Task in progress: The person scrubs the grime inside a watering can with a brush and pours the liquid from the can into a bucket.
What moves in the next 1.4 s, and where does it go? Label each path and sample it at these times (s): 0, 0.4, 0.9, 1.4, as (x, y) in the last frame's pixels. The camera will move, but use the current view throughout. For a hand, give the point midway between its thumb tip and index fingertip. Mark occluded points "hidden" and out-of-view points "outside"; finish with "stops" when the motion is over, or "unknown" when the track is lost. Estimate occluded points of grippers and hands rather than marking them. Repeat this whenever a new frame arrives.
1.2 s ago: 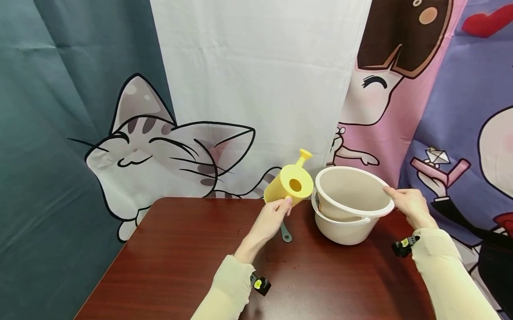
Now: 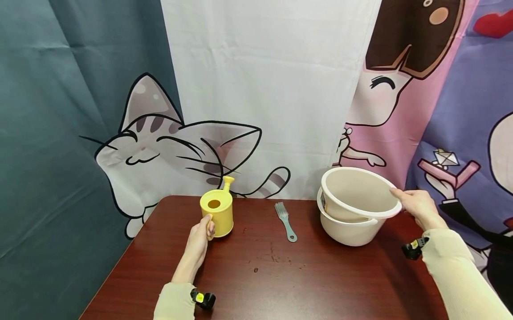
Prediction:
yellow watering can: (218, 212) (209, 217) stops
left hand: (209, 225) (200, 227) stops

